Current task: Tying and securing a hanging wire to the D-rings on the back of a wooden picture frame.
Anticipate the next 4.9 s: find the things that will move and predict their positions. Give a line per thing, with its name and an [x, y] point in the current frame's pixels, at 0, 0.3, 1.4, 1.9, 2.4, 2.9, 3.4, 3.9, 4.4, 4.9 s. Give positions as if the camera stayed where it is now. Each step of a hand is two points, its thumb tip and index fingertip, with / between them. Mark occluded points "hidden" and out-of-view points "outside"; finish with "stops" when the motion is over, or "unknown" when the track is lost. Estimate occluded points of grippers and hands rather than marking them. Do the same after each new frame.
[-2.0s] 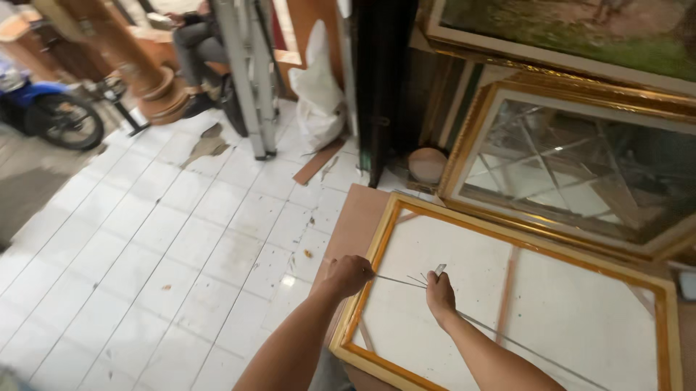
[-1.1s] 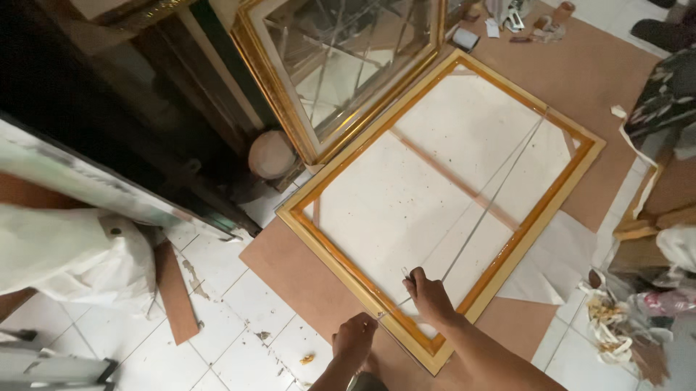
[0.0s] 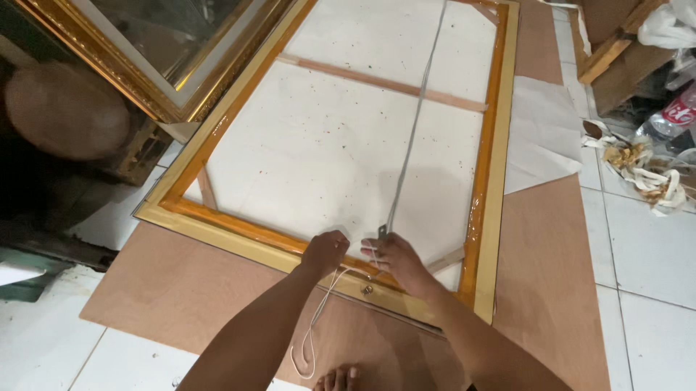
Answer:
grey-white hanging cord: [409, 152] [410, 157] [408, 149] [407, 151] [399, 161] [399, 165] [397, 166] [398, 168] [397, 166] [405, 172]
small metal cutter blade: [382, 232] [400, 233] [519, 272] stops
left hand: [349, 243]/[348, 243] [384, 255]/[374, 255] [369, 314]/[342, 316] [364, 263]/[358, 259] [367, 281]/[364, 270] [363, 287]/[365, 278] [360, 288]/[366, 288] [361, 284]/[362, 282] [369, 286]/[366, 283] [366, 283]/[374, 275]
right hand: [379, 239]/[379, 248] [395, 242]/[397, 245] [382, 254]/[382, 261] [372, 265]/[373, 264] [365, 262]/[368, 262] [366, 271]/[374, 262] [365, 273]/[373, 252] [378, 285]/[374, 281] [369, 277]/[373, 272] [371, 280]/[372, 278]

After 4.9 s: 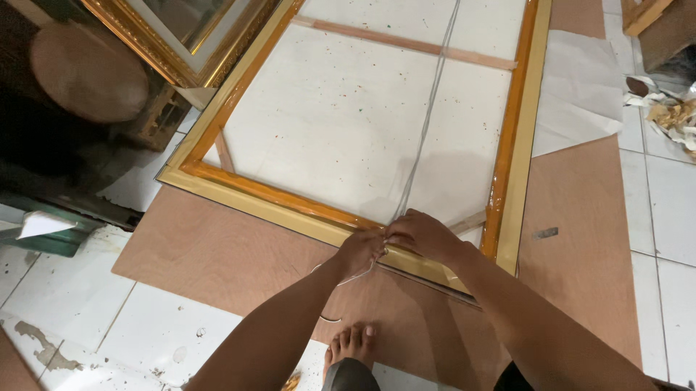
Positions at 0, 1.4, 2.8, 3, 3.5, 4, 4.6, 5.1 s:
grey-white hanging cord: [424, 130] [412, 129] [421, 119] [422, 115] [423, 113] [419, 119] [423, 109] [434, 89]
left hand: [382, 247]/[391, 239] [356, 242]/[352, 245] [381, 263]/[377, 249] [368, 240]/[359, 228] [374, 238]/[362, 239] [379, 230]/[394, 214] [368, 237]/[362, 228] [388, 204]/[376, 184]
right hand: [387, 240]/[388, 240] [378, 238]/[377, 237] [394, 244]/[396, 241] [387, 245]/[390, 242] [387, 231]/[385, 227] [384, 239]/[380, 236] [388, 241]/[385, 233] [437, 206]/[430, 209]

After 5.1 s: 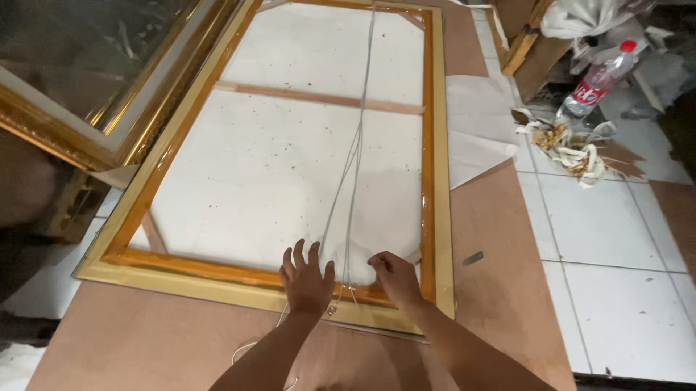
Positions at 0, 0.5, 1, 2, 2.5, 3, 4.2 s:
grey-white hanging cord: [356, 152] [356, 152] [356, 152] [356, 152] [356, 152] [356, 152] [370, 23]
left hand: [330, 265]/[316, 246] [346, 88]/[317, 70] outside outside outside outside outside/[376, 4]
right hand: [374, 260]/[368, 263] [450, 22]/[437, 49] outside outside outside outside [361, 8]/[362, 15]

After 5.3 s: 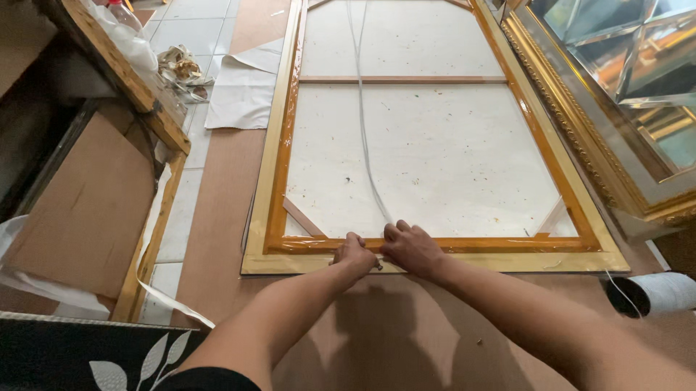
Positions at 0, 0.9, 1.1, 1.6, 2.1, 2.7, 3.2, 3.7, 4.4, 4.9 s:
grey-white hanging cord: [363, 130] [370, 130] [370, 130] [370, 128] [409, 147] [382, 124] [399, 197] [386, 207] [386, 178] [359, 193]
left hand: [376, 267]/[362, 246] [380, 264]/[365, 238] [383, 266]/[368, 240] [394, 233]/[375, 215] [385, 205]/[387, 237] [362, 117]/[366, 138] [341, 108]/[353, 123] [240, 181]/[250, 181] [314, 147]/[319, 156] [299, 162]/[304, 171]
right hand: [386, 257]/[388, 251] [386, 264]/[391, 266] [384, 263]/[392, 264] [377, 248]/[379, 245] outside [402, 74]/[397, 89] [392, 151]/[367, 174] [461, 215]/[455, 223] [358, 196]/[346, 192] [364, 179]/[358, 177]

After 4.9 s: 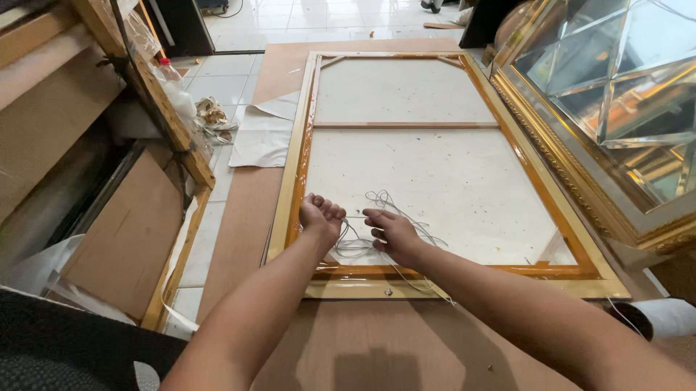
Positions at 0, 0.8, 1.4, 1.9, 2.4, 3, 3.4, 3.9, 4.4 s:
grey-white hanging cord: [364, 228] [377, 247] [403, 252] [409, 257] [383, 254] [391, 246] [377, 244] [385, 247] [390, 247]
left hand: [311, 197]/[316, 205] [338, 226]/[348, 236] [397, 220]/[396, 234] [399, 221]/[402, 232] [422, 236]/[426, 244] [394, 202]/[402, 214] [393, 209]/[396, 214] [393, 213]/[397, 219] [394, 220]/[379, 218]
right hand: [369, 211]/[364, 210] [379, 217]/[377, 224] [421, 215]/[423, 217] [451, 256]/[451, 257] [451, 260]/[446, 253] [414, 219]/[415, 214] [394, 206]/[392, 206] [390, 208]/[391, 209] [391, 201]/[393, 203]

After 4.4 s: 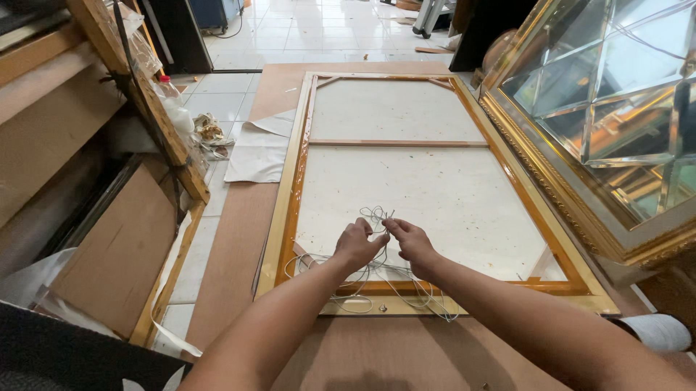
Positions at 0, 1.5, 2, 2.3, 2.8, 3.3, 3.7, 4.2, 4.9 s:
grey-white hanging cord: [383, 261] [398, 269] [403, 274] [399, 274] [426, 250] [446, 260] stops
left hand: [387, 234]/[372, 233] [388, 256]/[376, 255] [403, 258]/[399, 260] [406, 263]/[399, 263] [352, 241]/[351, 242] [378, 314]/[376, 306] [386, 316]/[382, 312] [382, 318]/[380, 310] [372, 311]/[380, 309]
right hand: [384, 216]/[386, 218] [410, 248]/[410, 252] [409, 248]/[407, 250] [399, 249]/[402, 251] [597, 115]/[590, 105] [398, 309]/[394, 303] [399, 313]/[401, 314] [398, 320]/[398, 313] [398, 321]/[397, 316]

